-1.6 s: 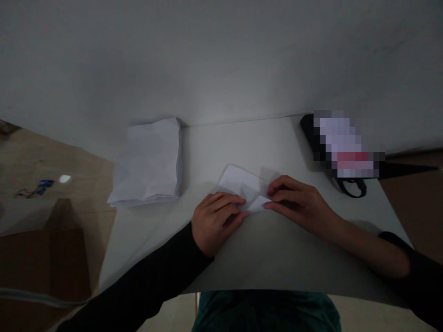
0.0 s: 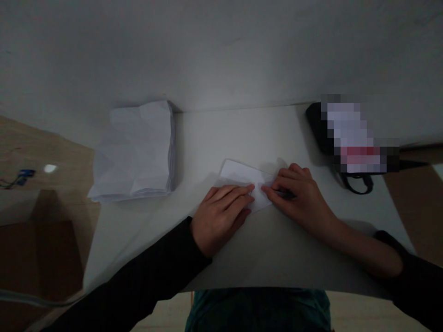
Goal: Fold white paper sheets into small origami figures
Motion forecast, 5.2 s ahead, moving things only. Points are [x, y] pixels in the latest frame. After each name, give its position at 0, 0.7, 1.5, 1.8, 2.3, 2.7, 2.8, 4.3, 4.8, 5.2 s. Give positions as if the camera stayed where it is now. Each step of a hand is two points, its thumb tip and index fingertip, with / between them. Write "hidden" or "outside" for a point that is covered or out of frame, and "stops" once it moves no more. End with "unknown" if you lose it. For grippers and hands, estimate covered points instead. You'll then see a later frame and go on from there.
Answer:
left hand: [249, 210]/[254, 202] [253, 216]/[255, 204] [252, 217]/[255, 204] [253, 217]/[255, 205] [252, 216]/[256, 206] [252, 216]/[254, 205] [251, 215]/[253, 205] [246, 210]/[251, 204] [249, 222]/[253, 201] [233, 218]/[259, 214]
right hand: [263, 190]/[277, 200] [264, 188]/[275, 198] [264, 188]/[275, 199] [264, 188]/[275, 198] [264, 189]/[274, 196] [267, 200]/[268, 200] [265, 206]/[267, 205] [263, 224]/[259, 216] [263, 213]/[257, 207] [268, 200]/[266, 201]

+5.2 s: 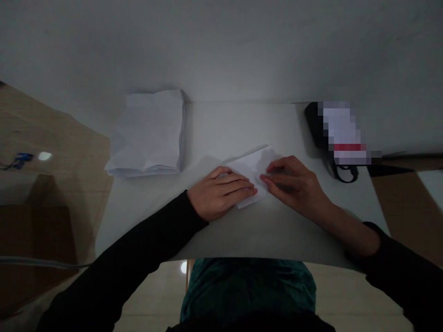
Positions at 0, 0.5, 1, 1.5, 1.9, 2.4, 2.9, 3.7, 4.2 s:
left hand: [234, 198]/[257, 194] [247, 188]/[243, 187] [246, 183]/[239, 182] [243, 180]/[234, 181] [239, 177]/[232, 178] stops
right hand: [266, 183]/[263, 185] [262, 193]/[254, 187] [263, 197]/[255, 191] [263, 206]/[250, 197] [261, 206]/[251, 200] [256, 207]/[245, 197] [256, 205]/[244, 195] [257, 196]/[244, 190] [257, 198]/[240, 189]

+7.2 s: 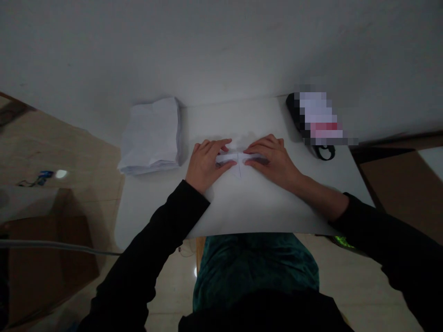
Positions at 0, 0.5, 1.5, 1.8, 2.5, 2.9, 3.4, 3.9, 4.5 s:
folded white origami paper: [239, 160] [240, 157] [240, 166] [239, 166] [241, 171] [240, 176] [247, 179] [246, 231] [235, 197]
left hand: [236, 163]/[231, 143] [238, 161]/[231, 151] [236, 170]/[236, 162] [235, 170]/[238, 160] [238, 179]/[238, 170] [244, 187]/[233, 168] [248, 203]/[238, 172] [228, 249]/[241, 235] [226, 192]/[231, 189]
right hand: [244, 161]/[243, 155] [243, 151]/[241, 155] [240, 162]/[239, 165] [242, 167]/[240, 169] [249, 174]/[240, 174] [252, 174]/[240, 166] [266, 176]/[255, 168] [259, 238]/[252, 219] [252, 204]/[249, 197]

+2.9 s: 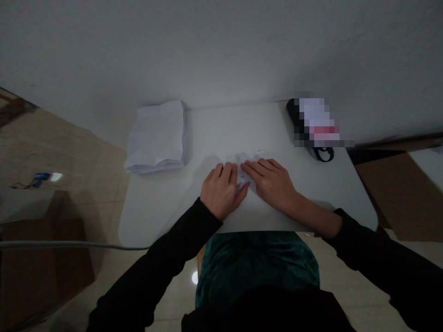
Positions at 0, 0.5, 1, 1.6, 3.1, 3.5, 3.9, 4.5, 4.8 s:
folded white origami paper: [243, 174] [250, 178] [250, 227] [239, 194] [242, 202] [243, 198] [244, 197] [244, 195] [240, 195]
left hand: [247, 185]/[236, 167] [252, 200]/[242, 171] [233, 244]/[246, 230] [230, 190]/[235, 187] [234, 208]/[229, 202] [236, 204]/[231, 195] [242, 202]/[230, 190] [235, 199]/[232, 190] [236, 196]/[231, 187]
right hand: [254, 173]/[243, 165] [268, 175]/[257, 167] [262, 234]/[256, 216] [256, 201]/[252, 194] [251, 201]/[255, 200] [249, 199]/[260, 198] [250, 195]/[263, 198] [256, 189]/[266, 185] [246, 212]/[240, 206]

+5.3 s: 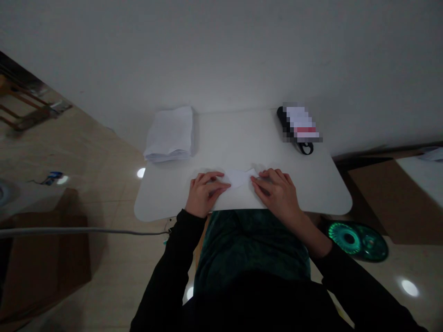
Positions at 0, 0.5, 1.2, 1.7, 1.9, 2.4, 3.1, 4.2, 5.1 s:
folded white origami paper: [238, 178] [233, 178] [237, 152] [237, 147] [239, 147] [239, 149] [230, 155] [228, 157] [231, 138]
left hand: [223, 188]/[230, 188] [220, 201]/[217, 189] [229, 157]/[228, 145] [237, 135]/[247, 148] [239, 142]/[247, 149] [245, 154]/[242, 154] [238, 142]/[237, 137] [235, 140]/[234, 138] [232, 134]/[218, 112]
right hand: [255, 183]/[252, 180] [248, 180]/[252, 181] [244, 160]/[249, 157] [247, 137]/[246, 129] [249, 131]/[250, 129] [248, 135]/[254, 123] [242, 143]/[241, 142] [242, 141]/[240, 142] [244, 135]/[243, 136]

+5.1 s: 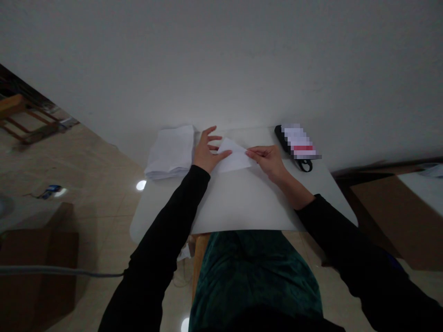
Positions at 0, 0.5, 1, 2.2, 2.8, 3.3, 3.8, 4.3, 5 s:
folded white origami paper: [232, 157] [236, 148] [238, 147] [238, 147] [236, 151] [239, 146] [239, 142] [239, 134] [233, 138]
left hand: [232, 153]/[219, 132] [227, 149]/[218, 139] [228, 146]/[225, 141] [226, 145]/[221, 139] [228, 143]/[222, 155] [227, 148]/[227, 145] [217, 154]/[223, 136] [225, 142]/[221, 139] [217, 135]/[201, 137]
right hand: [245, 154]/[244, 155] [250, 148]/[250, 148] [251, 147]/[248, 149] [251, 146]/[249, 147] [251, 146]/[249, 145] [254, 143]/[255, 138] [256, 154]/[253, 137] [254, 142]/[256, 141] [250, 144]/[251, 141]

